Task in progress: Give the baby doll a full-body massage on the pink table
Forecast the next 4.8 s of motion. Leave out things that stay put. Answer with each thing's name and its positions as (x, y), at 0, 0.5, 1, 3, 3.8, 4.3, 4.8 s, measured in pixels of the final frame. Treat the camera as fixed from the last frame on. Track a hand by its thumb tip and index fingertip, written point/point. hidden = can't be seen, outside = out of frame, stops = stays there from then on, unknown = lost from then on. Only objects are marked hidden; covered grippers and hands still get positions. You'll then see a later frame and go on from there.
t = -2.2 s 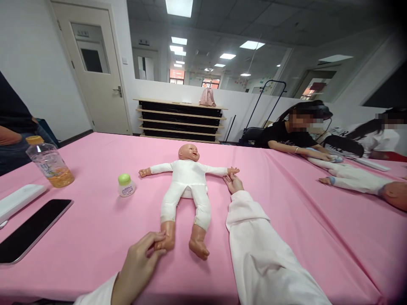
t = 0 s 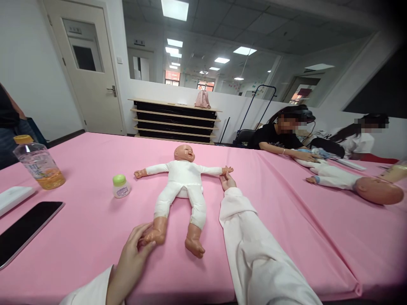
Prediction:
left hand: (154, 236)/(152, 222) (190, 183)/(196, 184) (199, 190)/(204, 191) (197, 188)/(203, 189) (166, 249)/(171, 234) (213, 172)/(216, 164) (225, 169)/(222, 166)
right hand: (227, 169)/(226, 165) (187, 161)/(186, 156) unknown

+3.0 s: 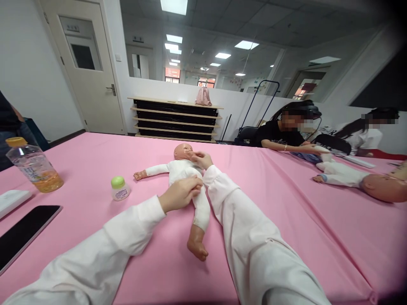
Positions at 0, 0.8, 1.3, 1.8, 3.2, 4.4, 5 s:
left hand: (199, 191)/(205, 192) (165, 257)/(171, 241) (215, 173)/(218, 164) (227, 169)/(224, 165) (225, 167)/(221, 170) (225, 169)/(221, 170) (226, 172)/(222, 171)

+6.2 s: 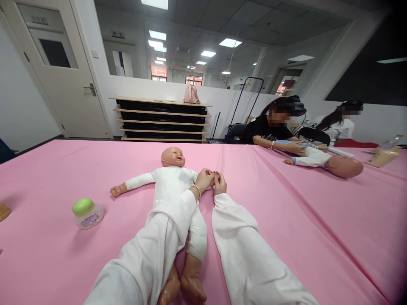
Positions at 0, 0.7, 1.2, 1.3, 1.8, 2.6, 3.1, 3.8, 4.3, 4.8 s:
left hand: (215, 174)/(212, 174) (194, 165)/(190, 157) (122, 183)/(112, 183) (123, 183)/(113, 186) (125, 172)/(125, 171) (125, 172)/(130, 172) stops

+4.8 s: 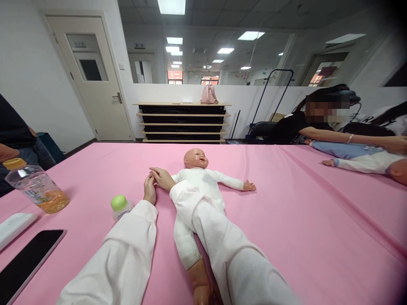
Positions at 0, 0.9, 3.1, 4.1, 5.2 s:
left hand: (154, 174)/(157, 173) (155, 173)/(157, 172) (192, 286)/(205, 281) (192, 283)/(197, 261) (186, 269)/(197, 251)
right hand: (179, 156)/(174, 154) (179, 156)/(174, 154) (185, 287)/(176, 272) (195, 279)/(178, 273) (188, 304)/(175, 264)

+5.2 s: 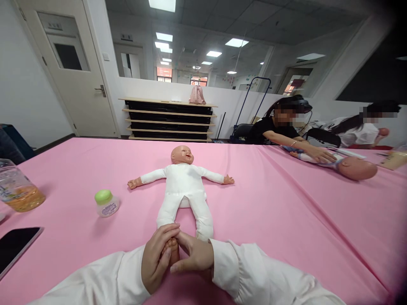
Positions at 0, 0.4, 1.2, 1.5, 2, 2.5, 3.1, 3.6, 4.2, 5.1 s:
left hand: (170, 248)/(179, 232) (175, 266)/(182, 242) (168, 251)/(176, 232) (178, 261)/(181, 236) (166, 245)/(170, 227) (165, 266)/(169, 243) (172, 253)/(178, 234) (235, 290)/(241, 263) (226, 259)/(239, 232) (234, 269)/(241, 252)
right hand: (170, 271)/(160, 244) (169, 262)/(168, 249) (167, 269)/(163, 249) (172, 251)/(168, 249) (169, 269)/(159, 245) (161, 281)/(161, 268) outside/(186, 258) (221, 274)/(219, 261) (236, 246)/(240, 233) (234, 252)/(227, 237)

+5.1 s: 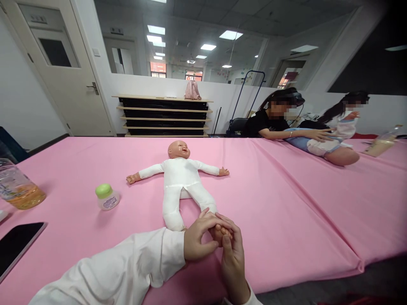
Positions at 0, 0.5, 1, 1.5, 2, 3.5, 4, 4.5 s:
left hand: (226, 244)/(233, 230) (224, 233)/(227, 226) (227, 242)/(234, 228) (222, 225)/(229, 227) (224, 233)/(230, 225) (229, 261)/(227, 261) (184, 197)/(188, 191) (166, 146)/(165, 142)
right hand: (227, 232)/(221, 220) (210, 237)/(221, 214) (226, 231)/(226, 216) (215, 235)/(220, 216) (222, 232)/(222, 216) (226, 227)/(222, 218) (214, 206)/(213, 200) (200, 169)/(199, 167)

